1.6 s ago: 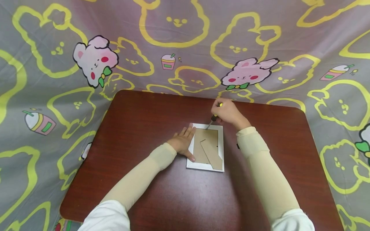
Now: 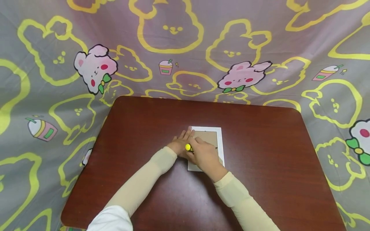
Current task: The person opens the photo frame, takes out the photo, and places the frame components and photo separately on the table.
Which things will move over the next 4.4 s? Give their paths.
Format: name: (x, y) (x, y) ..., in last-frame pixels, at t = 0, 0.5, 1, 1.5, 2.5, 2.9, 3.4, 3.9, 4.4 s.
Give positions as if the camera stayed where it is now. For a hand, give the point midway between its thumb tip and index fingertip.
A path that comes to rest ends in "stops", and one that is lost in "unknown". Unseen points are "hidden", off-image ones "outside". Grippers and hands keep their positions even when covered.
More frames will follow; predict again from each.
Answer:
yellow and black screwdriver: (194, 148) (195, 146) (195, 148) (195, 148) (214, 133) (197, 148) (196, 144) (197, 142) (203, 137)
right hand: (187, 148) (179, 145) (176, 148) (178, 148) (206, 131) (183, 148) (181, 143) (183, 139) (196, 136)

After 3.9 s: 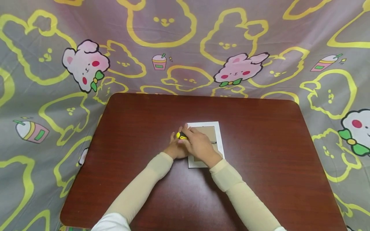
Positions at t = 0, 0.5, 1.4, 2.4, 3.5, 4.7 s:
yellow and black screwdriver: (193, 139) (200, 134) (224, 132) (259, 147) (268, 157) (268, 157)
brown cardboard backing with stand: (208, 140) (208, 140) (208, 140) (208, 140) (212, 146) (218, 144)
right hand: (179, 136) (192, 133) (226, 125) (258, 142) (219, 154) (218, 152)

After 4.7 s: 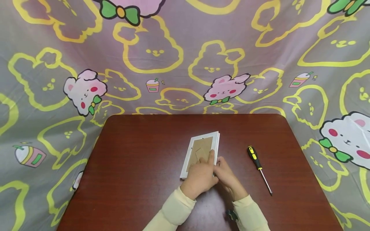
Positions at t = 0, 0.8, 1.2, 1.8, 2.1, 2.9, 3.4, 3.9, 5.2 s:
white picture frame: (201, 155) (204, 147) (202, 144) (200, 142) (198, 141) (205, 150) (207, 151) (211, 153) (217, 158)
brown cardboard backing with stand: (200, 153) (202, 145) hidden hidden hidden hidden hidden hidden hidden
clear glass pane: hidden hidden hidden hidden hidden (206, 151) (208, 152) (211, 153) (217, 158)
photo of a flower vase: hidden hidden hidden hidden hidden (206, 151) (208, 152) (211, 154) (217, 159)
left hand: (214, 165) (202, 153) (197, 150) (192, 146) (191, 147) (198, 146) (197, 146) (198, 150) (201, 160)
right hand: (210, 165) (203, 159) (206, 159) (209, 162) (209, 163) (208, 163) (213, 163) (221, 163) (234, 165)

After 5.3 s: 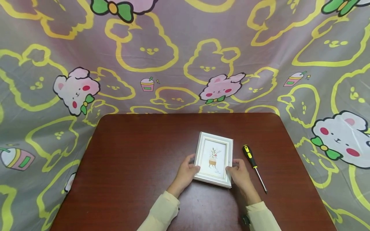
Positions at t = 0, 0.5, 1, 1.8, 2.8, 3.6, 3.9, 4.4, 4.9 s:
white picture frame: (214, 159) (219, 167) (221, 168) (219, 164) (187, 144) (180, 138) (176, 135) stops
clear glass pane: (214, 159) (219, 167) stops
photo of a flower vase: (213, 160) (219, 167) stops
left hand: (197, 161) (202, 169) (204, 173) (204, 166) (171, 146) (165, 140) (161, 137) (158, 137) (181, 149)
right hand: (230, 166) (234, 173) (236, 174) (234, 167) (202, 144) (195, 140) (190, 136) (187, 137) (210, 147)

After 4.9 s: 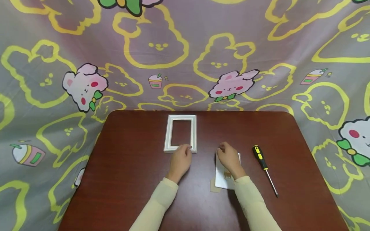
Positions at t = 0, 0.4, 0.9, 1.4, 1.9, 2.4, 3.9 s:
clear glass pane: (227, 171) (227, 171) (230, 174) (230, 173) (226, 159) (224, 149) (222, 136)
left hand: (189, 148) (217, 168) (221, 175) (222, 175) (219, 168) (216, 157) (216, 146)
right hand: (219, 147) (245, 172) (239, 179) (239, 178) (234, 166) (232, 158) (226, 146)

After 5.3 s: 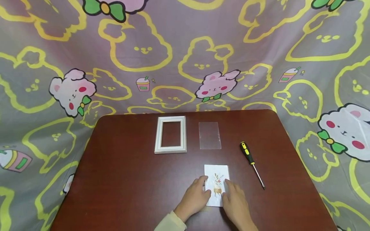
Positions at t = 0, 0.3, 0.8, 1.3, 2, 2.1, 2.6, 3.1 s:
photo of a flower vase: (217, 185) (216, 189) (215, 189) (210, 189) (180, 189) (177, 188) (168, 188) (168, 188)
left hand: (208, 184) (209, 188) (205, 182) (196, 178) (165, 178) (162, 178) (153, 180) (171, 188)
right hand: (226, 188) (226, 190) (222, 191) (221, 191) (218, 192) (217, 193) (214, 195) (208, 192)

